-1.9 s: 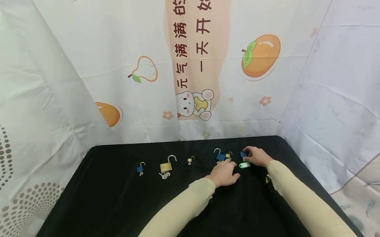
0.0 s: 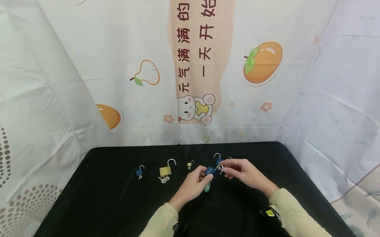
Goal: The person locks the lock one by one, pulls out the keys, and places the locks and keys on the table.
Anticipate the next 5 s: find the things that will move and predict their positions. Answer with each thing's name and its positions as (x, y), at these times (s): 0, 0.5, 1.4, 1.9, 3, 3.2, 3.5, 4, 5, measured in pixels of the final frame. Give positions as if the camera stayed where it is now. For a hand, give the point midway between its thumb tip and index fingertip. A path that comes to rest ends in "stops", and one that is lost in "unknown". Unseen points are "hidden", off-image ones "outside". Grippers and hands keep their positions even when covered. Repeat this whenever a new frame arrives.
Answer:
medium blue padlock: (211, 171) (209, 172) (205, 168) (201, 164) (197, 158) (200, 154) (201, 154) (203, 158) (206, 160)
key with green tag: (207, 187) (206, 188) (204, 186) (197, 182) (194, 179) (201, 173) (200, 175) (204, 176) (202, 179)
left hand: (215, 176) (213, 177) (211, 177) (206, 173) (202, 166) (204, 163) (206, 163) (209, 167) (209, 172)
right hand: (226, 168) (216, 166) (208, 162) (202, 160) (198, 153) (204, 151) (210, 153) (206, 156) (210, 160)

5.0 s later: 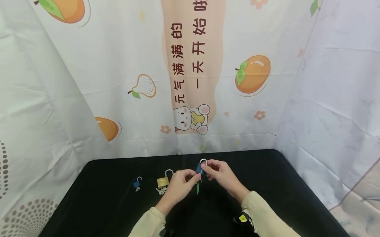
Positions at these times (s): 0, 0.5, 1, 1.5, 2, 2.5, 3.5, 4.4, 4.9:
medium blue padlock: (201, 167) (200, 170) (205, 162) (205, 166) (202, 168) (199, 170) (196, 178) stops
key with green tag: (198, 186) (198, 190) (203, 202) (203, 204) (199, 203) stops
left hand: (204, 179) (205, 185) (207, 197) (208, 197) (198, 196) (200, 174) (200, 185) (187, 177) (191, 176)
right hand: (205, 167) (205, 166) (209, 161) (209, 165) (205, 166) (202, 168) (203, 176) (197, 166) (194, 170)

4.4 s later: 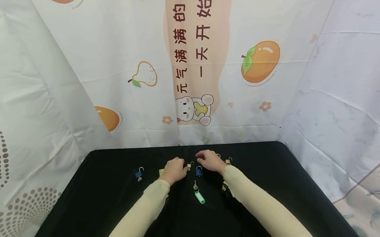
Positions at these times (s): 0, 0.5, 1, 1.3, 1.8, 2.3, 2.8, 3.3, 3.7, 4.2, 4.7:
small brass padlock: (189, 165) (190, 165) (191, 165) (191, 163) (198, 168) (200, 170) (205, 170) (205, 168) (205, 168) (205, 169) (207, 171)
left hand: (189, 169) (193, 169) (192, 169) (194, 166) (201, 173) (205, 178) (210, 178) (209, 177) (209, 174) (209, 176) (210, 178)
right hand: (200, 159) (196, 162) (195, 164) (197, 162) (207, 167) (209, 169) (213, 171) stops

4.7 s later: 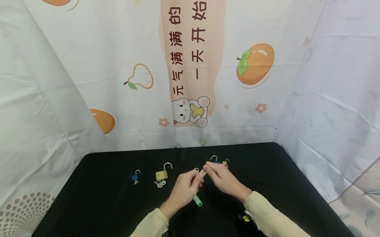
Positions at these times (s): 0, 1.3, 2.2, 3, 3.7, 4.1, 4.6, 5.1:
small brass padlock: (203, 172) (205, 170) (203, 170) (211, 158) (211, 163) (210, 166) (210, 168) (209, 171)
small silver key: hidden hidden hidden (212, 188) (209, 191) (208, 191) (208, 196) (207, 195)
left hand: (206, 180) (209, 179) (209, 179) (215, 194) (210, 199) (210, 199) (212, 191) (210, 173)
right hand: (210, 173) (208, 166) (206, 168) (213, 156) (214, 161) (213, 164) (213, 165) (213, 167)

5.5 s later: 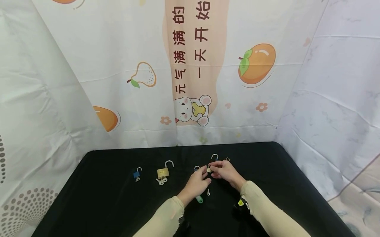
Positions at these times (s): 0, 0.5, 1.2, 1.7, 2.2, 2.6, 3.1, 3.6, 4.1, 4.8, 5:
large blue padlock with keys: (215, 157) (215, 157) (215, 157) (215, 157) (220, 162) (221, 164) (220, 158) (213, 165) (206, 165) (213, 172) (212, 173)
left hand: (213, 173) (213, 174) (212, 176) (216, 167) (219, 167) (219, 165) (219, 160) (216, 167) (212, 169) (215, 178) (215, 179)
right hand: (213, 167) (214, 170) (216, 169) (224, 161) (223, 165) (222, 167) (221, 158) (214, 165) (212, 160) stops

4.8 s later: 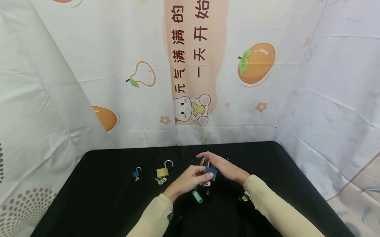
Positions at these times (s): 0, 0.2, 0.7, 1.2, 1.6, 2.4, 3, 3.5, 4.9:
large blue padlock with keys: (210, 173) (210, 173) (202, 173) (200, 171) (200, 171) (199, 177) (194, 173) (195, 173) (192, 169)
left hand: (215, 178) (214, 179) (208, 177) (205, 175) (203, 173) (201, 183) (199, 180) (199, 179) (196, 181)
right hand: (207, 158) (209, 159) (214, 163) (211, 164) (210, 165) (206, 167) (202, 170) (201, 170) (196, 168)

